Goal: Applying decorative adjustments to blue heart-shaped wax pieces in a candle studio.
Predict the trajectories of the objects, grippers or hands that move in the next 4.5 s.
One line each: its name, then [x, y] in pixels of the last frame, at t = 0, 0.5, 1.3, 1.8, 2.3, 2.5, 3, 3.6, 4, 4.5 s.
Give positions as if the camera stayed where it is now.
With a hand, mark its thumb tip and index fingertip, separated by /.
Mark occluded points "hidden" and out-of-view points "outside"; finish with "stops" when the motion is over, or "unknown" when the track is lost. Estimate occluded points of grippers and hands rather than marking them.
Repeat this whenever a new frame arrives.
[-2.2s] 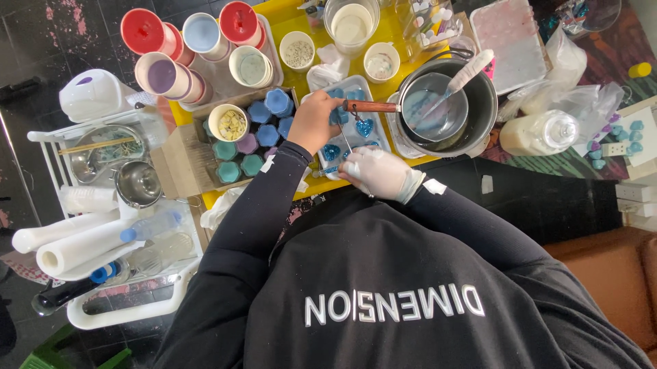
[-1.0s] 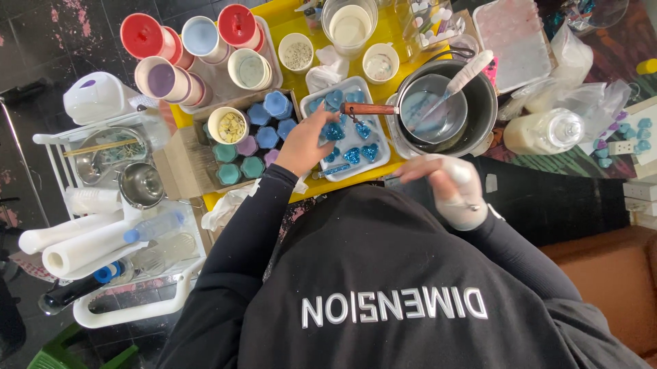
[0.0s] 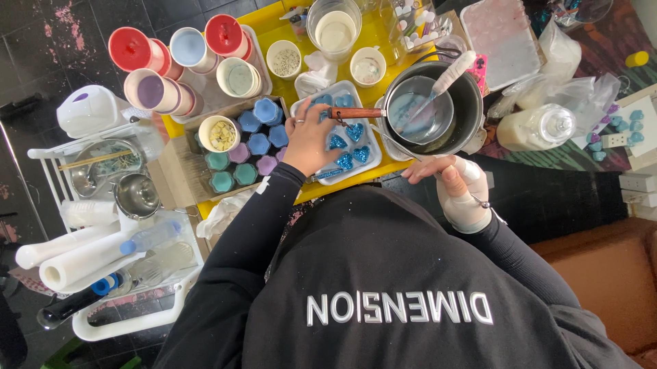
blue glitter heart mold: [325, 117] [330, 122] [309, 140] [305, 172] [311, 169] [318, 167] [318, 169] [319, 173] [316, 176] [306, 177]
thin metal stirring rod: [421, 160] [428, 166] [409, 168] [372, 180] [380, 168] [383, 167] [386, 170] [386, 171] [379, 178] [372, 181]
left hand: [337, 155]/[338, 126] [340, 128]/[317, 114] [324, 147]/[303, 131] [337, 173]/[315, 148] [341, 168]/[326, 141] [344, 170]/[335, 139] [343, 171]/[332, 139] [344, 176]/[330, 143] [342, 178]/[329, 146] [333, 181]/[322, 150]
right hand: [450, 171]/[424, 178] [463, 178]/[433, 182] [447, 178]/[419, 186] [397, 189]/[377, 189] [399, 194]/[380, 197] [405, 184]/[384, 190] [412, 180]/[385, 179] [393, 187]/[375, 188] [393, 182]/[372, 188] [373, 195]/[357, 198]

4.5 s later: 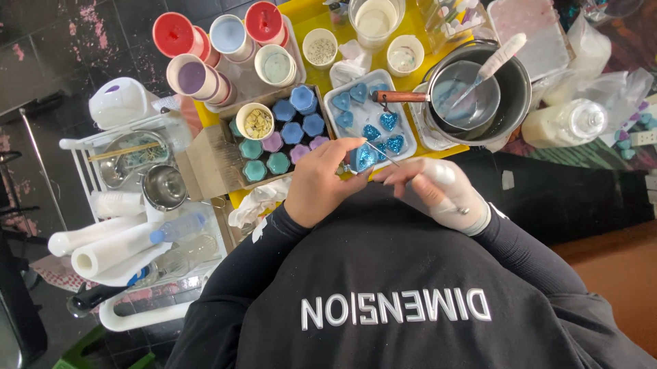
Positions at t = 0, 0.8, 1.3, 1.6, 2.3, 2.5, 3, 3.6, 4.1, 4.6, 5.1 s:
blue glitter heart mold: [362, 158] [344, 150] [323, 164] [327, 164] [380, 165] [385, 166] [384, 165] stops
thin metal stirring rod: [409, 172] [413, 178] [431, 176] [443, 175] [471, 172] [489, 169] [500, 164] stops
small blue glitter tube: [364, 163] [364, 163] [360, 164] [363, 161] [411, 161] [411, 164] [410, 160] [405, 159] [403, 160] stops
left hand: [368, 172]/[360, 139] [355, 160]/[335, 134] [342, 175]/[308, 156] [346, 174]/[311, 157] [394, 185]/[383, 149] [397, 186]/[387, 150] [397, 183]/[385, 146] [396, 178]/[383, 143] stops
right hand: [411, 186]/[392, 189] [420, 179]/[409, 181] [372, 164]/[367, 158] [371, 163]/[368, 156] [420, 175]/[414, 151] [426, 178]/[414, 153] [435, 180]/[422, 149] [436, 179]/[419, 156] [434, 184]/[418, 156] [434, 188]/[417, 162] [436, 180]/[415, 159]

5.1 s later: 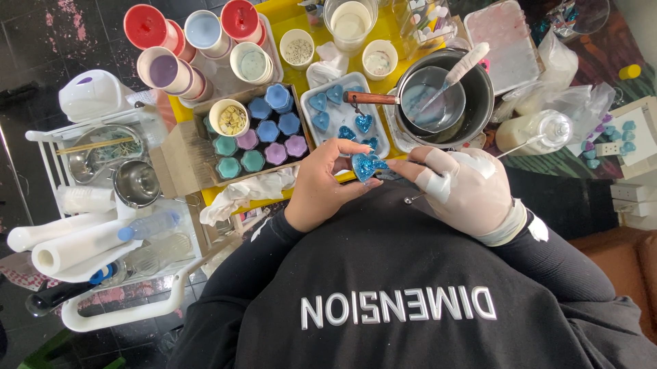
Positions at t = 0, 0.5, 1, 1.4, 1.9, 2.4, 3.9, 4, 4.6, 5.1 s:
blue glitter heart mold: [362, 166] [361, 167] [356, 165] [333, 162] [308, 166] [307, 167] [329, 170] [332, 168] [340, 161] [342, 156]
thin metal stirring rod: [475, 168] [472, 167] [436, 151] [389, 163] hidden hidden [419, 171] [407, 177] [392, 178] [397, 171]
small blue glitter tube: [382, 164] [381, 164] [389, 153] [364, 152] [340, 164] [338, 163] hidden hidden hidden hidden
left hand: [376, 182]/[364, 149] [376, 183]/[364, 149] [369, 183]/[356, 149] [347, 178]/[329, 148] [322, 179]/[303, 150] [321, 181]/[303, 152] [321, 181]/[334, 151] [320, 177]/[337, 145] [326, 164]/[348, 137] [328, 159]/[350, 134]
right hand: [417, 184]/[396, 162] [413, 186]/[396, 165] [398, 160]/[396, 139] [393, 158]/[374, 145] [341, 166]/[338, 158] [342, 162]/[336, 156] [450, 204]/[427, 185] [447, 212]/[423, 193] [416, 212]/[408, 196] [413, 203]/[407, 190]

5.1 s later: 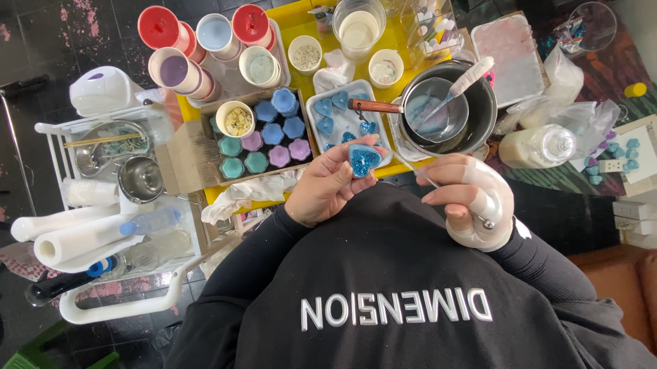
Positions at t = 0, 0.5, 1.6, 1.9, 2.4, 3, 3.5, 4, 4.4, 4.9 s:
thin metal stirring rod: [423, 176] [423, 176] [416, 173] [411, 172] [412, 171] [421, 165] [425, 166] [417, 166] [422, 163] [414, 167]
left hand: [350, 162]/[372, 139] [352, 162]/[373, 143] [348, 160]/[370, 147] [351, 162]/[376, 145] [351, 163]/[371, 146] [358, 172]/[370, 145] [347, 155]/[364, 148] [352, 159]/[358, 137] [354, 160]/[348, 158] [356, 162]/[348, 161]
right hand: [439, 209]/[431, 195] [438, 204]/[429, 192] [433, 194]/[425, 187] [431, 200]/[424, 190] [425, 195]/[420, 188] [456, 193]/[442, 188] [455, 197]/[441, 191] [443, 192]/[434, 187] stops

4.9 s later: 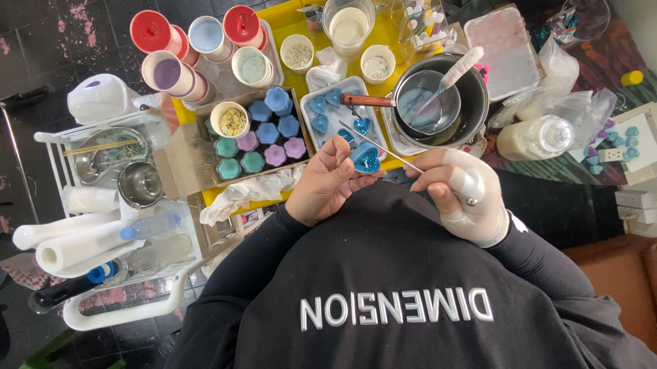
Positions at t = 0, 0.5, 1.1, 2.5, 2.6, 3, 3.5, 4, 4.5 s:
thin metal stirring rod: [406, 162] [405, 162] [433, 162] [422, 151] [423, 149] [417, 161] [413, 153] [413, 153] [404, 157]
left hand: [349, 160]/[341, 160] [351, 164]/[343, 164] [359, 173]/[366, 132] [364, 168]/[377, 145] [363, 168]/[372, 145] [366, 170]/[368, 147] [363, 169]/[363, 145] stops
right hand: [430, 187]/[423, 182] [426, 188]/[421, 183] [451, 183]/[439, 177] [450, 178]/[441, 178] [449, 178]/[440, 178] [432, 183]/[426, 180] [425, 182]/[420, 180] [426, 178]/[419, 176] [422, 175]/[416, 175]

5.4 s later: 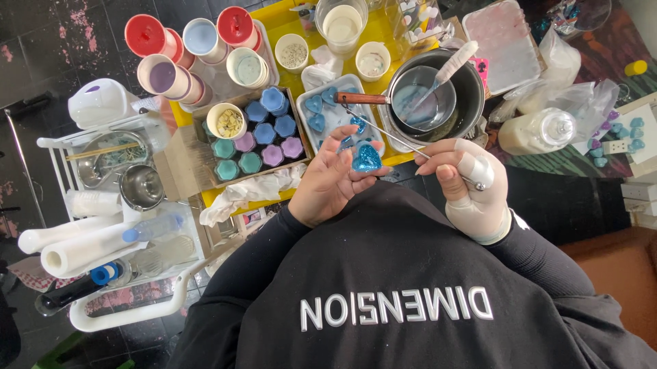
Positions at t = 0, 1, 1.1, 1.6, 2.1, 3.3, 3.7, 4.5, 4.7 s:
thin metal stirring rod: [412, 149] [407, 163] [413, 160] [411, 159] [402, 160] stops
left hand: [345, 151]/[355, 128] [355, 159]/[362, 118] [354, 160]/[360, 117] [353, 160]/[356, 115] stops
right hand: [437, 171]/[426, 172] [424, 183]/[420, 181] [426, 183]/[421, 180] [422, 181]/[418, 179] [420, 179]/[415, 179] [416, 180]/[412, 179] [412, 182]/[410, 178] stops

